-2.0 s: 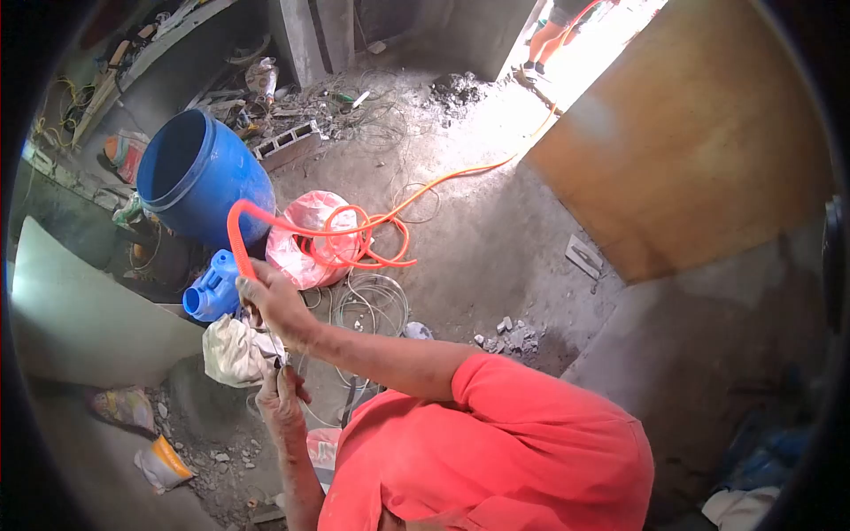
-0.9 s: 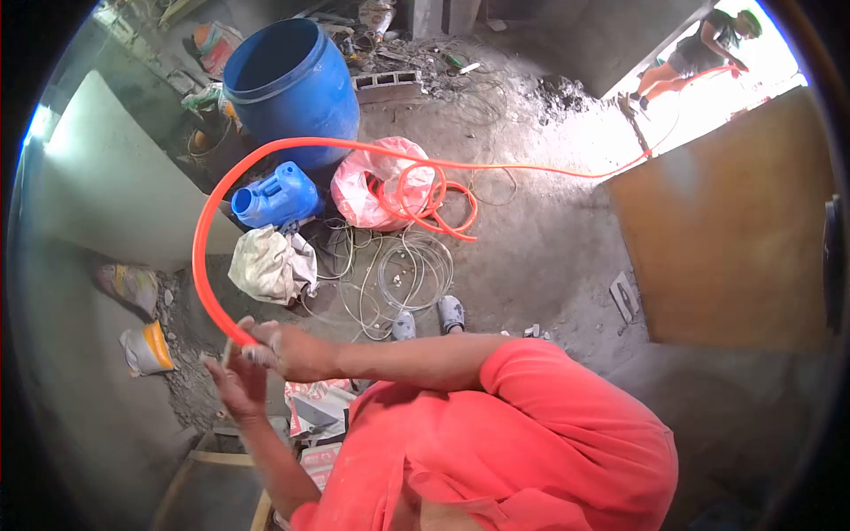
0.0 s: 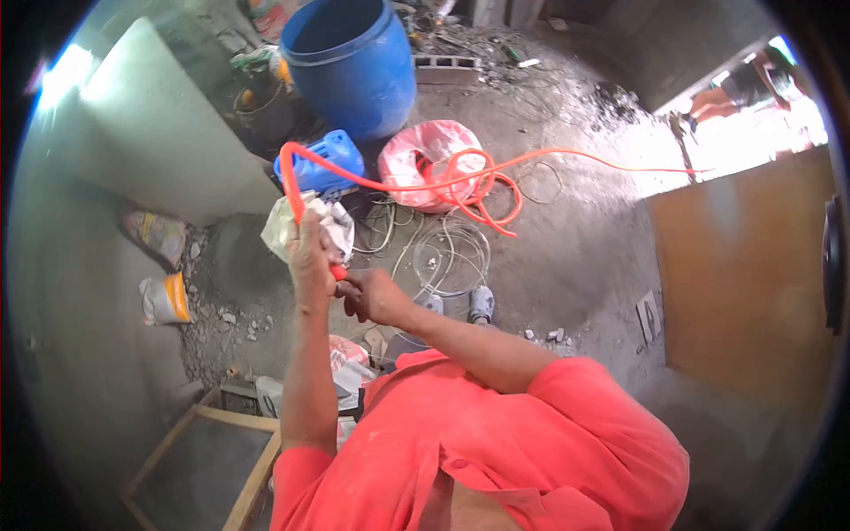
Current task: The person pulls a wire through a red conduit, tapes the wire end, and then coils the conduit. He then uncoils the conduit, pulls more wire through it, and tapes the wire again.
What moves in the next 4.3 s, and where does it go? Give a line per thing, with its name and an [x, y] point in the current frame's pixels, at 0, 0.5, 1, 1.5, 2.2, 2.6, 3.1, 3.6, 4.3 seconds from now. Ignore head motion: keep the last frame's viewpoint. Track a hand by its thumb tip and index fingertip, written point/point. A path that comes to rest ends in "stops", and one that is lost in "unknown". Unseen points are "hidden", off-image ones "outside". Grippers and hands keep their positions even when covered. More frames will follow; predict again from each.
long red flexible conduit: [385, 187] [413, 144] [366, 107] [398, 109] [452, 150] [427, 189] [442, 193] [417, 180] [377, 185]
long whitish pull wire: [449, 255] [479, 254] [453, 259] [467, 266] [500, 265] [500, 265] [499, 267] [477, 257] [432, 247]
left hand: [309, 208]/[319, 213] [251, 180]/[273, 185] [180, 134]/[209, 135] [232, 139]/[248, 148] [301, 167]/[311, 181] [335, 186]/[342, 195] [303, 175]/[319, 186] [285, 147]/[304, 159] [294, 161]/[305, 172]
right hand: [339, 280]/[344, 293] [377, 303]/[379, 287] [442, 309]/[441, 292] [386, 302]/[384, 308] [377, 278]/[376, 277] [356, 258]/[362, 264] [371, 285]/[365, 296] [403, 276]/[395, 284] [366, 288]/[359, 287]

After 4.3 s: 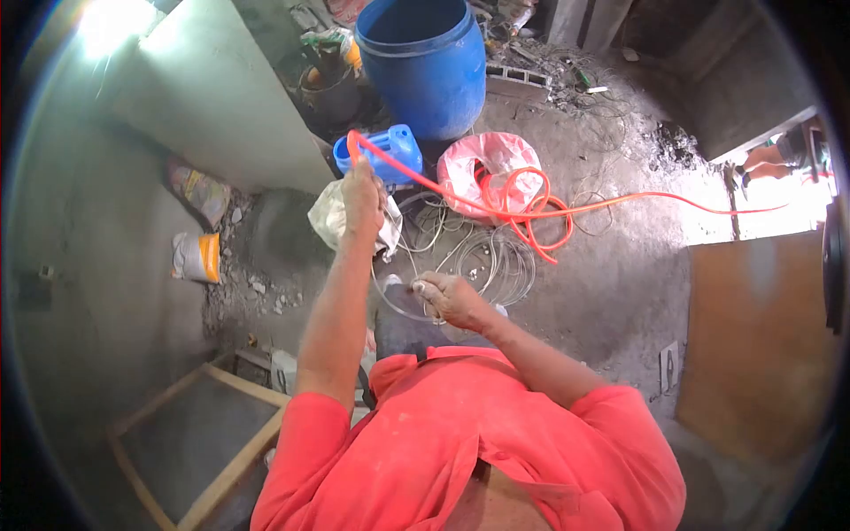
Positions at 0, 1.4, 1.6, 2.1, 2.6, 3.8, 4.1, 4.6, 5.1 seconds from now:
long red flexible conduit: [445, 194] [382, 179] [390, 157] [316, 164] [278, 239] [259, 253] [249, 223] [232, 222] [219, 190]
long whitish pull wire: [491, 268] [412, 243] [405, 239] [305, 220] [285, 265] [250, 281] [246, 272] [223, 269] [211, 264]
left hand: [364, 153]/[373, 167] [315, 151]/[312, 162] [332, 165]/[333, 176] [274, 166]/[272, 175] [231, 251]/[235, 254] [216, 270]/[223, 271] [216, 226]/[222, 229] [207, 242]/[212, 243] [203, 217]/[203, 226]
right hand: [417, 296]/[409, 293] [321, 205]/[327, 210] [325, 195]/[329, 199] [250, 219]/[255, 220] [227, 265]/[230, 265] [209, 278]/[212, 281] [203, 283]/[210, 287] [193, 262]/[199, 262] [186, 261]/[190, 253]

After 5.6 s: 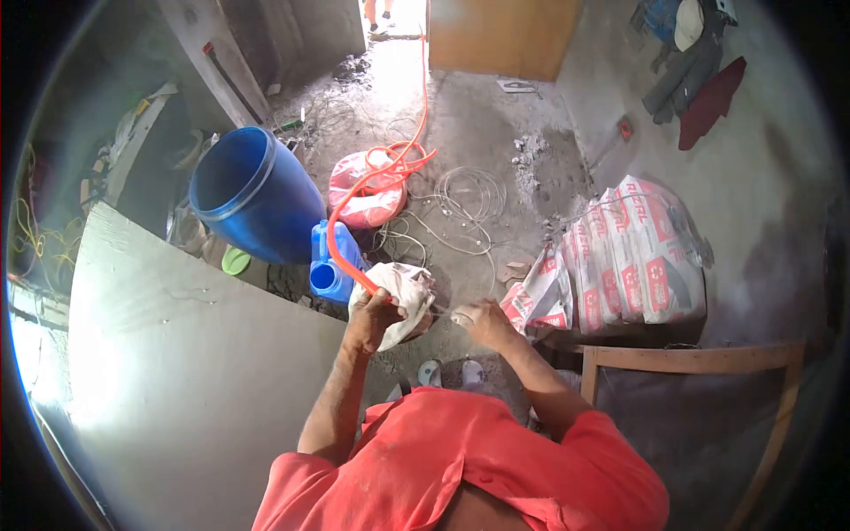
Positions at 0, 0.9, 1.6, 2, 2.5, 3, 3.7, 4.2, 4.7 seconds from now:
long red flexible conduit: [379, 173] [392, 138] [400, 134] stops
long whitish pull wire: [465, 202] [488, 149] [468, 199] stops
thin brown wire: [400, 129] [400, 129] [400, 129] [400, 129] [400, 129] [400, 129] [400, 129] [400, 129] [385, 113]
left hand: [386, 286]/[391, 289] [345, 216]/[348, 220] [442, 226]/[435, 227] [428, 157]/[421, 167] [433, 134]/[428, 144] [463, 97]/[459, 105] [408, 112]/[411, 116] [408, 146]/[406, 151] [400, 104]/[398, 108]
right hand: [449, 318]/[452, 310] [438, 246]/[429, 243] [542, 149]/[540, 152] [529, 80]/[528, 82] [514, 80]/[514, 85] [478, 43]/[479, 47] [434, 35]/[434, 37] [460, 39]/[462, 40] [416, 41]/[418, 42]

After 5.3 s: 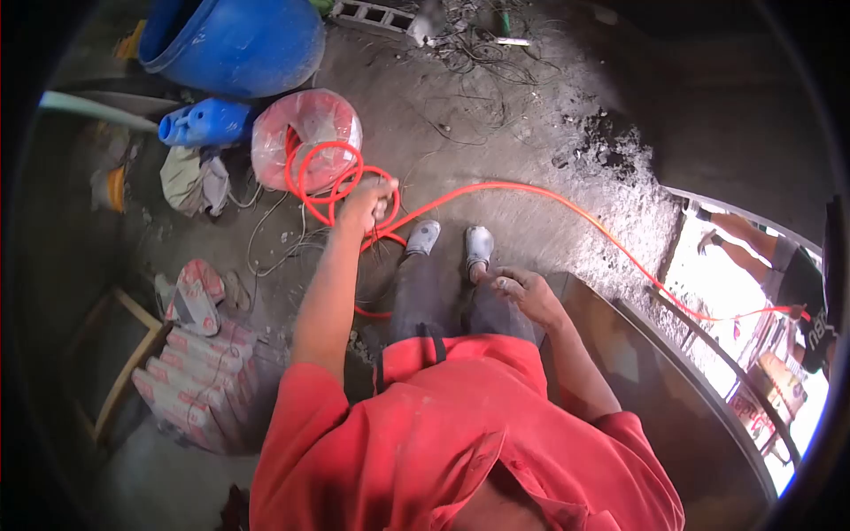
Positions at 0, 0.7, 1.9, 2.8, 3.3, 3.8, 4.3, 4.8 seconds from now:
thin brown wire: [385, 199] [311, 48] [575, 277] [552, 287] [496, 315] [604, 260] [520, 301] [608, 265]
left hand: [394, 178]/[387, 184] [253, 132]/[243, 123] [611, 340]/[597, 328] [506, 354]/[501, 342] [444, 371]/[441, 352] [576, 429]/[558, 412] [530, 335]/[538, 297] [650, 328]/[635, 327]
right hand: [497, 274]/[491, 267] [564, 251]/[559, 235] [650, 342]/[633, 335] [649, 322]/[640, 322] [609, 403]/[615, 386] [718, 304]/[705, 313] [591, 341]/[582, 330] [676, 340]/[690, 313]

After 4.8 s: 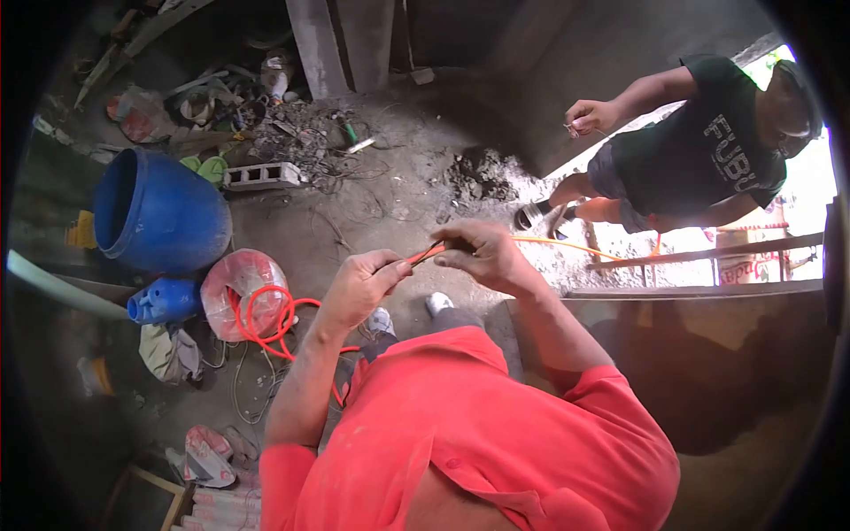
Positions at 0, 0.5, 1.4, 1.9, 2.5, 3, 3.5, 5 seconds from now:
long whitish pull wire: [259, 385] [259, 385] [259, 385] [586, 168] [492, 144] [567, 170] [558, 173] [541, 176]
thin brown wire: [422, 256] [503, 228] [533, 168] [542, 158] [528, 166] [491, 187] [476, 194] [468, 221]
left hand: [405, 261]/[408, 270] [491, 252]/[493, 258] [528, 182]/[526, 179] [526, 165]/[527, 155] [528, 182]/[527, 186] [490, 200]/[491, 199] [476, 208]/[475, 206] [457, 211]/[457, 208]
right hand: [439, 257]/[435, 233] [521, 218]/[520, 221] [569, 159]/[573, 145] [558, 157]/[541, 136] [562, 150]/[538, 155] [508, 188]/[509, 188] [502, 189]/[507, 191] [484, 213]/[490, 203]

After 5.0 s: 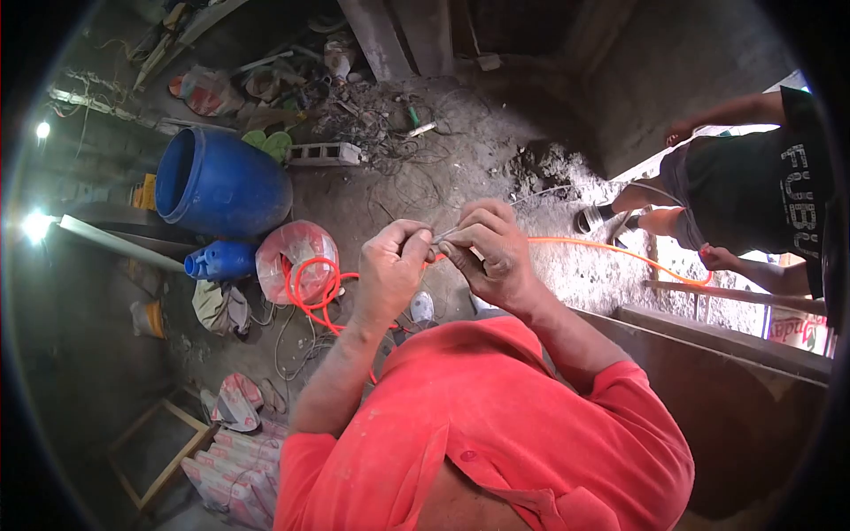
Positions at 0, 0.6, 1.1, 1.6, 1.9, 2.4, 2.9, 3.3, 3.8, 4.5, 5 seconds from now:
long whitish pull wire: [571, 187] [588, 176] [593, 175] [596, 179] [600, 180] [605, 177] [625, 186] [624, 179] [598, 175] [590, 173] [516, 169]
thin brown wire: [433, 246] [450, 243] [438, 249] [445, 252] [451, 253] [451, 250] [457, 250] [457, 253] [429, 243] [413, 265] [364, 225]
left hand: [425, 233]/[429, 229] [443, 249]/[443, 241] [429, 258]/[433, 235] [442, 257]/[441, 247] [446, 258]/[446, 246] [441, 258]/[441, 247] [455, 252]/[457, 253] [456, 251]/[458, 267] [420, 245]/[421, 266] [413, 246]/[415, 271] [348, 237]/[354, 217]
right hand: [450, 238]/[455, 229] [453, 223]/[457, 224] [460, 241]/[457, 227] [458, 245]/[462, 239] [460, 242]/[459, 240] [464, 253]/[454, 237] [469, 248]/[465, 241] [475, 255]/[464, 241] [437, 245]/[439, 232] [441, 254]/[430, 241] [389, 222]/[388, 212]

